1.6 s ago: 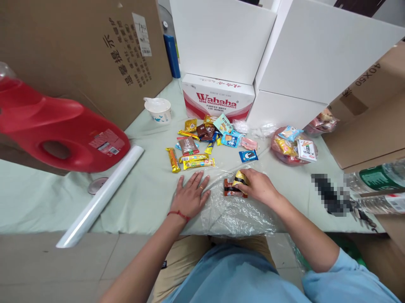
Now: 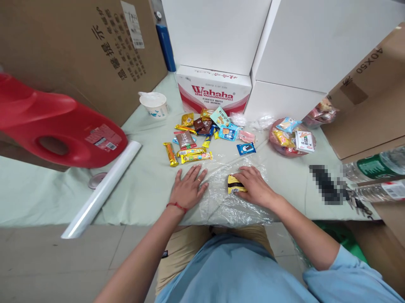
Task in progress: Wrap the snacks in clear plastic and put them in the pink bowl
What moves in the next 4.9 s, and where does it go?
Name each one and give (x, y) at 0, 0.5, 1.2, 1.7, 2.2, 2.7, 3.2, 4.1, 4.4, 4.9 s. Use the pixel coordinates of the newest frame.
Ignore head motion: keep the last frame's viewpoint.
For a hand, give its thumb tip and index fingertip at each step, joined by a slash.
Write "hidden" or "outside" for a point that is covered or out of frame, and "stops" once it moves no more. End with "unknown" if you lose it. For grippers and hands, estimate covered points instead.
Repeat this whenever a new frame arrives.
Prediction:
yellow and brown snack packets: (236, 184) (238, 184) (238, 184) (233, 182) (239, 181) (236, 180) (231, 182) (236, 176) (237, 177) (223, 176)
clear plastic wrap piece: (235, 198) (233, 193) (233, 178) (230, 174) (238, 174) (229, 175) (224, 177) (244, 180) (246, 182) (222, 179)
left hand: (206, 184)/(208, 171) (203, 212)/(218, 197) (209, 174)/(204, 180) (220, 195)/(227, 188) (235, 188)/(241, 181) (235, 190)/(242, 183) (211, 166)/(207, 164) (241, 192)/(246, 180) (236, 196)/(246, 183) (221, 208)/(226, 193)
right hand: (237, 193)/(231, 177) (261, 227)/(256, 203) (261, 175)/(258, 177) (235, 183)/(229, 181) (237, 162)/(237, 152) (237, 176)/(230, 172) (235, 184)/(225, 173) (259, 183)/(254, 178) (257, 182)/(257, 185) (221, 174)/(224, 172)

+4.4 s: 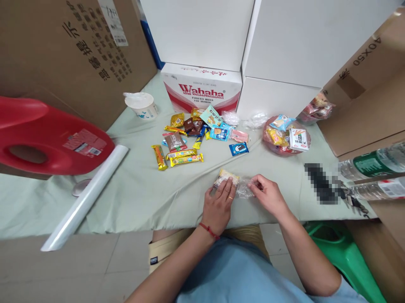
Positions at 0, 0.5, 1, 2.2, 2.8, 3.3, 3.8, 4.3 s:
yellow and brown snack packets: (228, 179) (213, 179) (253, 170) (294, 131) (299, 133) stops
clear plastic wrap piece: (238, 184) (212, 182) (251, 170) (294, 131) (299, 133) stops
clear plastic wrap piece: (259, 120) (259, 120) (259, 120) (259, 120) (259, 120) (257, 151) (210, 196) (207, 195)
left hand: (227, 199)/(237, 186) (210, 213)/(216, 197) (182, 205)/(184, 193) (180, 203)/(182, 195) (180, 204)/(183, 195) (179, 204)/(184, 201) (223, 204)/(206, 178) (194, 191)/(195, 191)
right hand: (248, 185)/(249, 187) (211, 178)/(215, 175) (263, 165)/(254, 161) (290, 153)/(284, 151) (253, 129)/(252, 122) (273, 156)/(274, 156) (229, 193)/(230, 194) (231, 189)/(234, 189)

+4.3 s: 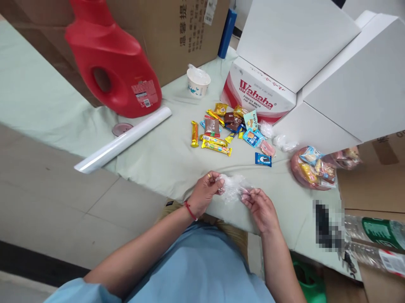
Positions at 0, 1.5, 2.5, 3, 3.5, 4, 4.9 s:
clear plastic wrap piece: (234, 188) (240, 187) (240, 193) (239, 195) (240, 193) (235, 194) (246, 196)
left hand: (226, 179)/(220, 179) (219, 181)/(214, 172) (228, 171)/(234, 176) (222, 179)/(222, 178) (238, 169)/(235, 168) (223, 155)/(220, 156) (234, 176)/(236, 163)
right hand: (252, 192)/(253, 193) (261, 190)/(257, 194) (256, 215)/(253, 197) (261, 171)/(257, 175) (262, 167)/(253, 165) (264, 173)/(261, 175) (281, 179)/(279, 176)

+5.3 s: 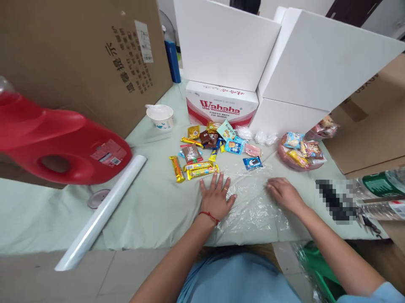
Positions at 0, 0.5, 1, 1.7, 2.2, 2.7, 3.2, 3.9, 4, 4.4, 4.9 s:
blue Oreo packet: (252, 163) hidden hidden (256, 160) (249, 165) (253, 165) (283, 170) (271, 193) (258, 195) (239, 198) (241, 200)
blue Oreo packet: (216, 146) (212, 145) (208, 143) (250, 164) (248, 167) (252, 167) (283, 173) (269, 194) (256, 197) (238, 200) (240, 202)
left hand: (236, 195)/(231, 179) (237, 196)/(231, 179) (236, 196)/(231, 179) (225, 210)/(229, 195) (225, 208)/(228, 193) (227, 209)/(228, 193) (229, 207)/(225, 189) unknown
right hand: (269, 186)/(265, 183) (215, 146)/(217, 143) (210, 149)/(209, 138) (260, 156)/(255, 157) (256, 169)/(251, 162) (261, 167)/(251, 160) (277, 175)/(278, 169) (273, 200)/(269, 191) (261, 203)/(256, 193) (244, 206)/(237, 189) (247, 209)/(239, 189)

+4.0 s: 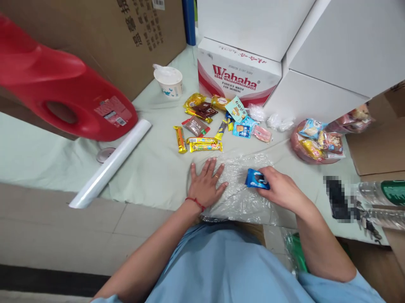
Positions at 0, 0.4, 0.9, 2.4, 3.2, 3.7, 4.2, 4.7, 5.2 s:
clear plastic wrap piece: (244, 189) (244, 189) (244, 189) (241, 183) (236, 170) (230, 170) (238, 173) (244, 173) (233, 172)
blue Oreo packet: (258, 178) (238, 178) (239, 180) (242, 175) (242, 175) (238, 174) (242, 177) (243, 178) (236, 178)
blue Oreo packet: (256, 180) (236, 180) (238, 182) (242, 180) (242, 180) (238, 179) (242, 181) (243, 180) (236, 180)
right hand: (259, 187)/(256, 177) (241, 187)/(237, 169) (244, 189)/(239, 169) (264, 175)/(265, 178) (261, 166)/(260, 169) (238, 168)/(238, 166) (244, 170)/(241, 171) (243, 162)/(241, 151) (241, 182)/(232, 177)

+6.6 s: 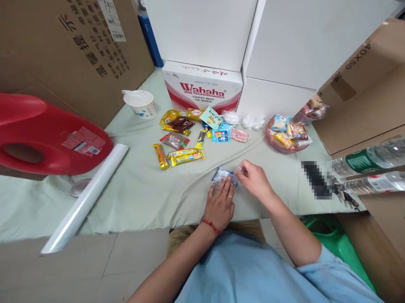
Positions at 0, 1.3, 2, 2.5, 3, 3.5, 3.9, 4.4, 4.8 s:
clear plastic wrap piece: (225, 178) (222, 177) (237, 184) (299, 121) stops
blue Oreo packet: (225, 178) (222, 177) (237, 184) (299, 121) stops
blue Oreo packet: (226, 179) (222, 178) (238, 186) (299, 121) stops
crumpled plastic wrap wad: (230, 118) (230, 118) (230, 118) (230, 118) (230, 118) (231, 117) (231, 114) (243, 147) (204, 199)
crumpled plastic wrap wad: hidden hidden hidden hidden hidden hidden (227, 127) (203, 166) (203, 166)
left hand: (230, 201)/(235, 186) (194, 197)/(197, 193) (226, 189)/(221, 179) (186, 199)/(188, 196) (184, 201)/(188, 196) (184, 202)/(188, 198) (182, 204)/(188, 199) (194, 194)/(198, 194) (211, 191)/(210, 187)
right hand: (236, 171)/(238, 173) (227, 184)/(223, 178) (254, 179)/(251, 168) (298, 115)/(301, 113) (309, 102)/(304, 105) (237, 117)/(235, 118) (229, 107)/(231, 109) (250, 148)/(256, 150) (226, 188)/(221, 190)

